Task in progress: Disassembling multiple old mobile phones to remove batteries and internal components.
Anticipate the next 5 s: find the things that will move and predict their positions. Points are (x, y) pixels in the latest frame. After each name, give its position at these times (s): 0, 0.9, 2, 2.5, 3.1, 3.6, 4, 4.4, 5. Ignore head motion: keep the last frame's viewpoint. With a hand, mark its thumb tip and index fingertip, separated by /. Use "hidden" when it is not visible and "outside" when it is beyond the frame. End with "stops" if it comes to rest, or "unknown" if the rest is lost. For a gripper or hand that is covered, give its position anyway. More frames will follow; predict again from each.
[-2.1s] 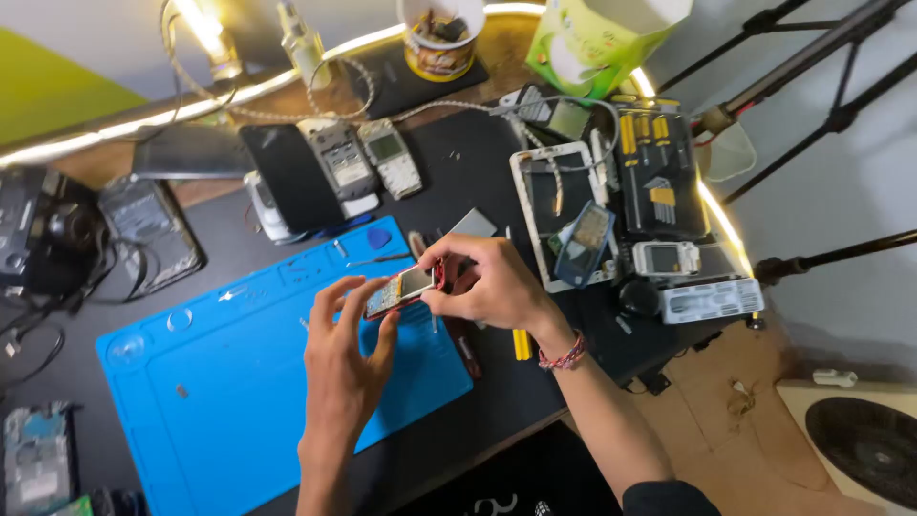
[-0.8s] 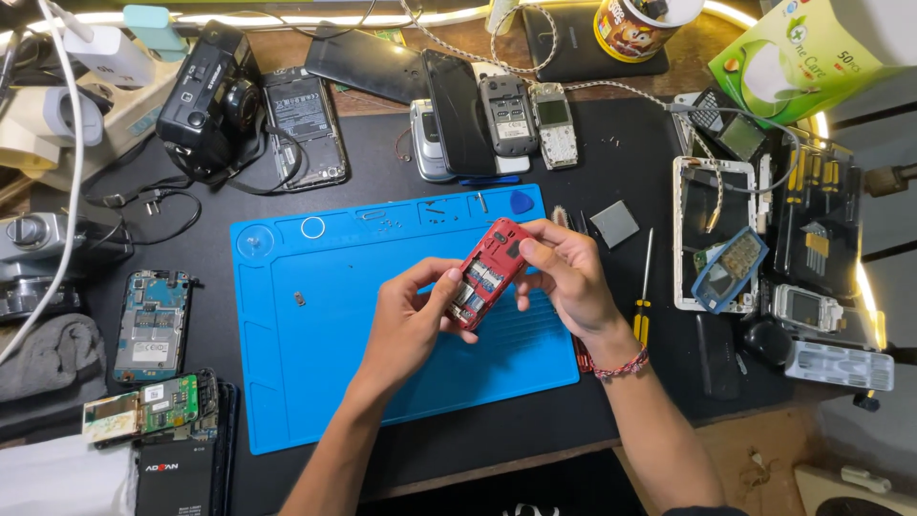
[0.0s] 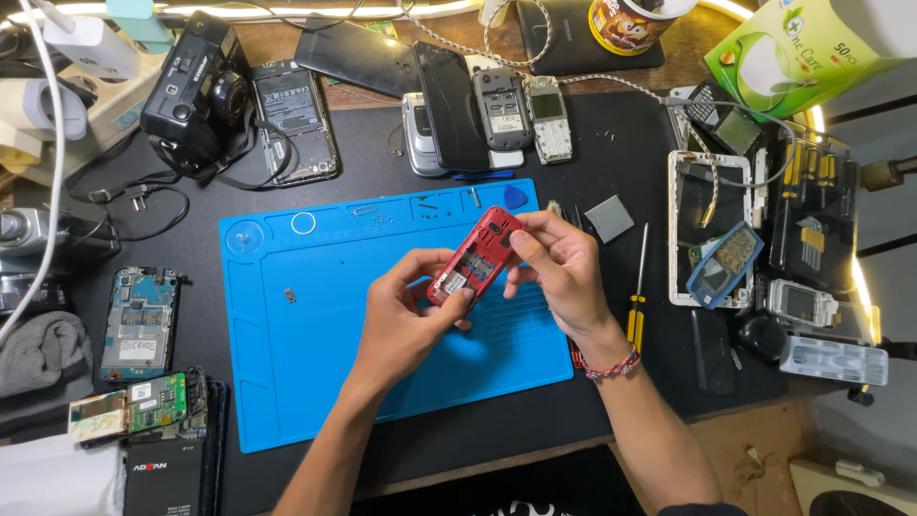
red phone body: (477, 261) (472, 266) (497, 282) (512, 287) (489, 303) (460, 307) (464, 298) stops
left hand: (474, 293)/(464, 255) (451, 287)/(453, 255) (482, 304)/(475, 269) (529, 326)/(515, 241) (473, 314)/(487, 274) (424, 320)/(428, 287) (399, 302)/(402, 284) (404, 280)/(408, 282) (389, 230)/(392, 239)
right hand: (513, 231)/(502, 224) (508, 265)/(494, 211) (503, 260)/(503, 216) (524, 266)/(523, 229) (500, 284)/(493, 257) (465, 303)/(457, 271) (442, 330)/(445, 283) (441, 322)/(445, 280) (448, 323)/(448, 283)

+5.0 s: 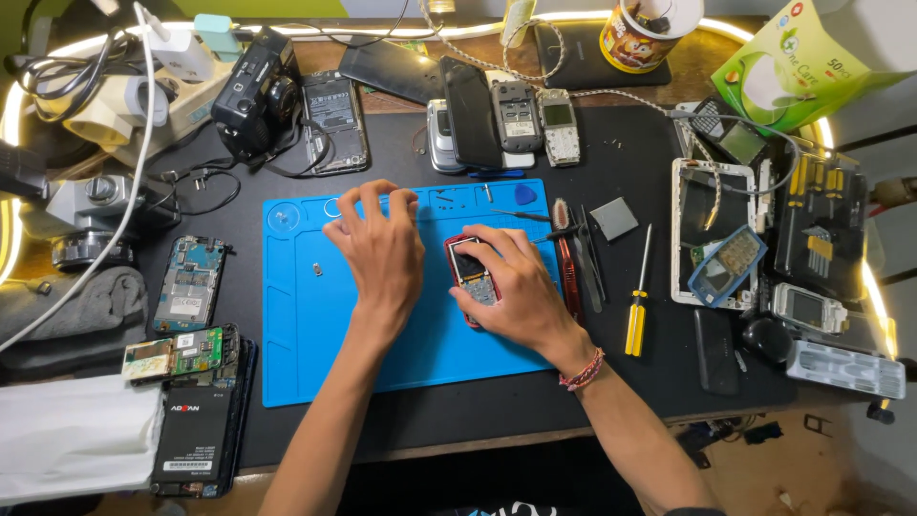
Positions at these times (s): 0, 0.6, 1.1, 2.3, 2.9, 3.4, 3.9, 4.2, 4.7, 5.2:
red phone body: (471, 274) (477, 267) (477, 267) (477, 269) (449, 263) (451, 245) (453, 246) (453, 249) (462, 242) (465, 242)
black phone back cover: (716, 351) (716, 351) (716, 351) (536, 251) (504, 247) (485, 251) (479, 248) (472, 249) stops
left hand: (407, 204)/(409, 212) (595, 280)/(615, 275) (720, 358)/(742, 355) (512, 280)/(463, 239) (445, 257)/(436, 218) (444, 225)/(445, 198) stops
right hand: (454, 289)/(456, 251) (615, 295)/(615, 283) (741, 359)/(761, 351) (535, 270)/(537, 228) (483, 252)/(496, 186) (480, 235)/(492, 189) (477, 236)/(493, 189) (470, 239)/(481, 198) stops

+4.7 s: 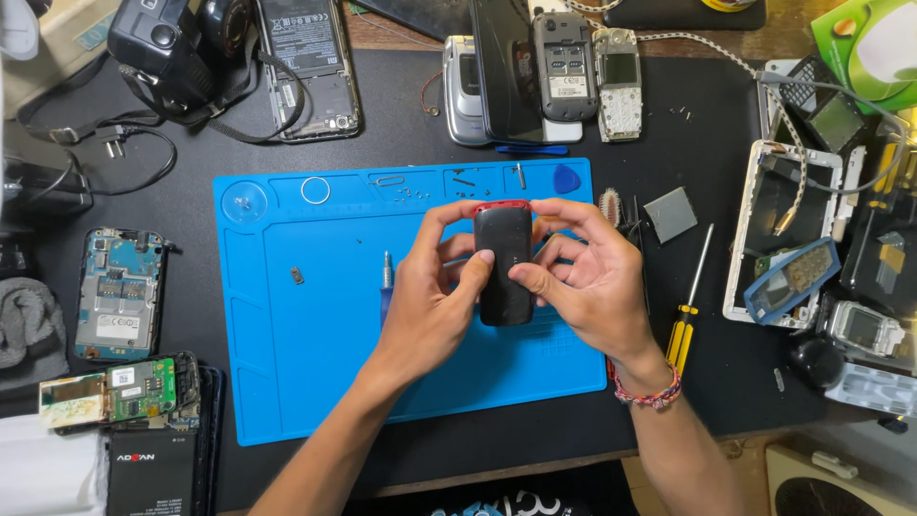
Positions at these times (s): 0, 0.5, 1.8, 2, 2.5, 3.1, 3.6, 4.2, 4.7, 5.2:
red phone body: (499, 258) (503, 257) (628, 272) (616, 281) (710, 334) (882, 387) (843, 381) (847, 391) (844, 377) (849, 344)
black phone back cover: (504, 265) (506, 265) (637, 209) (613, 221) (690, 297) (769, 395) (792, 414) (770, 395) stops
black numeric keypad: hidden hidden hidden hidden hidden hidden hidden (905, 342) (891, 341) outside
left hand: (484, 255)/(488, 207) (483, 254)/(487, 210) (602, 252)/(584, 214) (595, 257)/(575, 225) (691, 314)/(669, 273) (872, 340)/(894, 341) (837, 330)/(845, 328) (852, 369)/(843, 350) (845, 349)/(837, 329) (849, 311)/(845, 292)
right hand: (514, 267)/(534, 205) (514, 264)/(529, 209) (723, 251)/(755, 275) (684, 268)/(734, 299) (777, 354)/(798, 319) (845, 413)/(857, 388) (883, 424)/(899, 411) (889, 366)/(912, 333) (878, 350)/(888, 329) outside

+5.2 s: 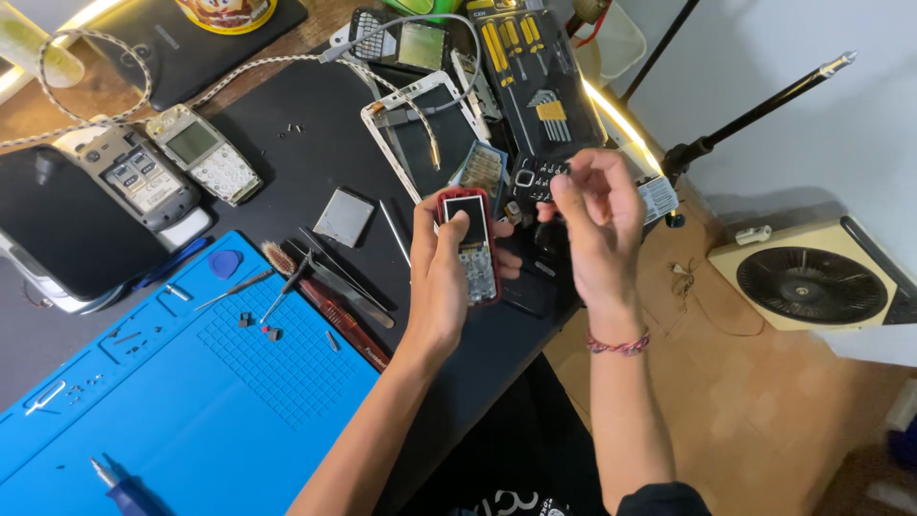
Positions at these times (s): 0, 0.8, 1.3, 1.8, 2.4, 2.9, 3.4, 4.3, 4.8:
red phone body: (468, 247) (434, 220) (422, 215) (434, 218) (426, 216) (418, 218) (427, 225) (418, 241) (419, 235)
black numeric keypad: (542, 181) (448, 256) (429, 251) (437, 252) (429, 250) (425, 245) (436, 253) (423, 271) (420, 265)
left hand: (457, 218)/(466, 194) (372, 193)/(413, 166) (356, 198)/(395, 165) (376, 205)/(411, 171) (433, 242)/(408, 169) (439, 252)/(410, 162) (449, 250)/(429, 170) (435, 258)/(431, 215) (428, 257)/(432, 206)
right hand: (559, 178)/(569, 164) (458, 258)/(482, 263) (416, 284)/(452, 244) (416, 276)/(462, 247) (417, 275)/(456, 251) (422, 273)/(445, 266) (444, 267)/(464, 252) (438, 271)/(451, 245) (436, 272)/(451, 248)

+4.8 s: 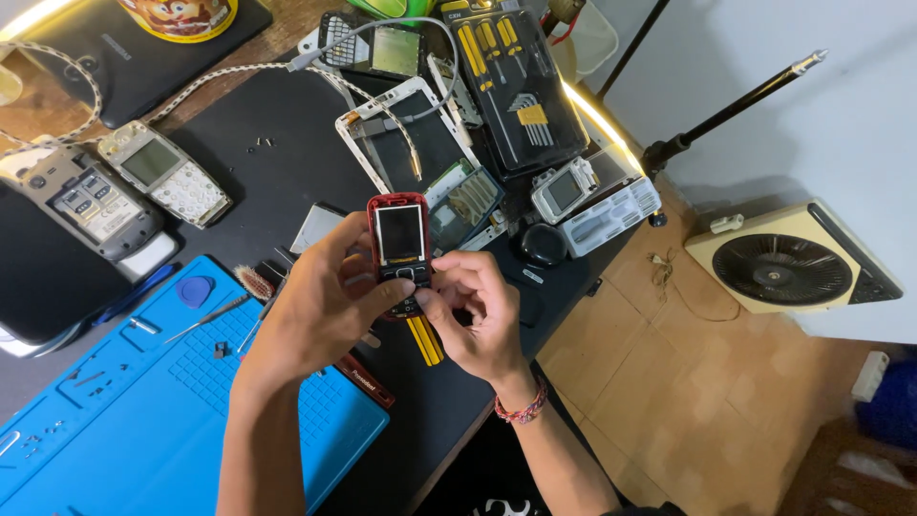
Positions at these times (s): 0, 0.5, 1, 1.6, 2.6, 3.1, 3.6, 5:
red phone body: (401, 254) (404, 255) (404, 249) (255, 356) (232, 377) (218, 391) stops
black numeric keypad: (404, 290) (407, 291) (408, 289) (251, 415) (233, 426) stops
left hand: (413, 281)/(414, 227) (416, 285)/(418, 230) (400, 288)/(384, 217) (212, 434)/(150, 385) (201, 440)/(138, 407) (293, 361)/(286, 324) (467, 276)/(489, 238) (440, 271)/(448, 239)
right hand: (422, 296)/(436, 269) (422, 297)/(438, 268) (421, 294)/(430, 271) (224, 442)/(215, 413) (223, 436)/(200, 419) (319, 356)/(302, 349) (513, 253)/(517, 230) (471, 257)/(471, 211)

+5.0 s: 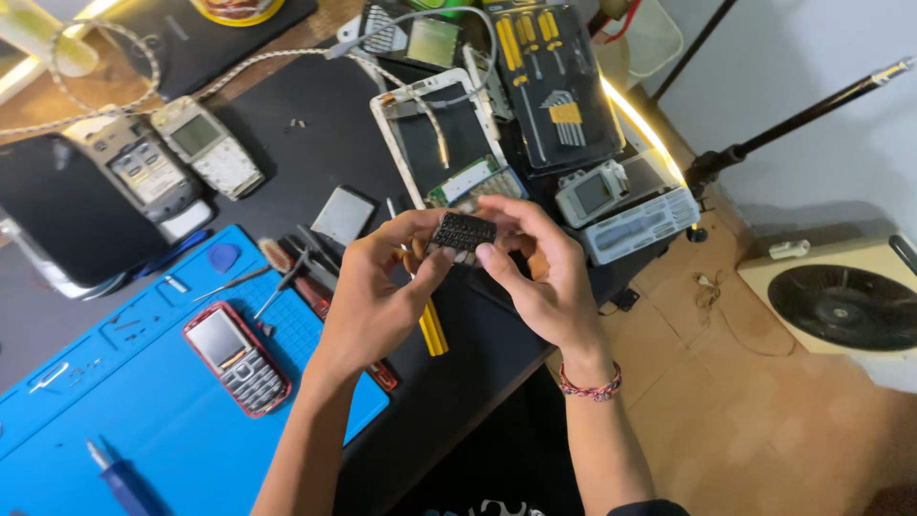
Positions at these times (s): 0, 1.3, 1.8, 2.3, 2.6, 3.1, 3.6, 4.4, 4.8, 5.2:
small QWERTY keypad with gray backing: (464, 232) (332, 219) (412, 133) (394, 46) outside (398, 5) (334, 89) (135, 348) (116, 344) (111, 341)
black QWERTY phone faceplate: (413, 36) (413, 36) (413, 36) (413, 36) (413, 36) (411, 20) (394, 96) (259, 264) (209, 247) (251, 259)
left hand: (444, 256)/(455, 226) (344, 220)/(351, 226) (412, 130)/(398, 150) (394, 58)/(387, 80) (395, 6)/(379, 23) outside/(378, 15) (341, 92)/(323, 101) (138, 356)/(123, 358) (115, 351)/(105, 362) (104, 341)/(108, 348)
right hand: (477, 246)/(482, 200) (369, 223)/(345, 227) (420, 174)/(419, 134) (444, 49)/(435, 33) (439, 16)/(444, 3) outside (396, 53)/(375, 13) (203, 255)/(215, 220) (168, 286)/(162, 219) (218, 276)/(224, 216)

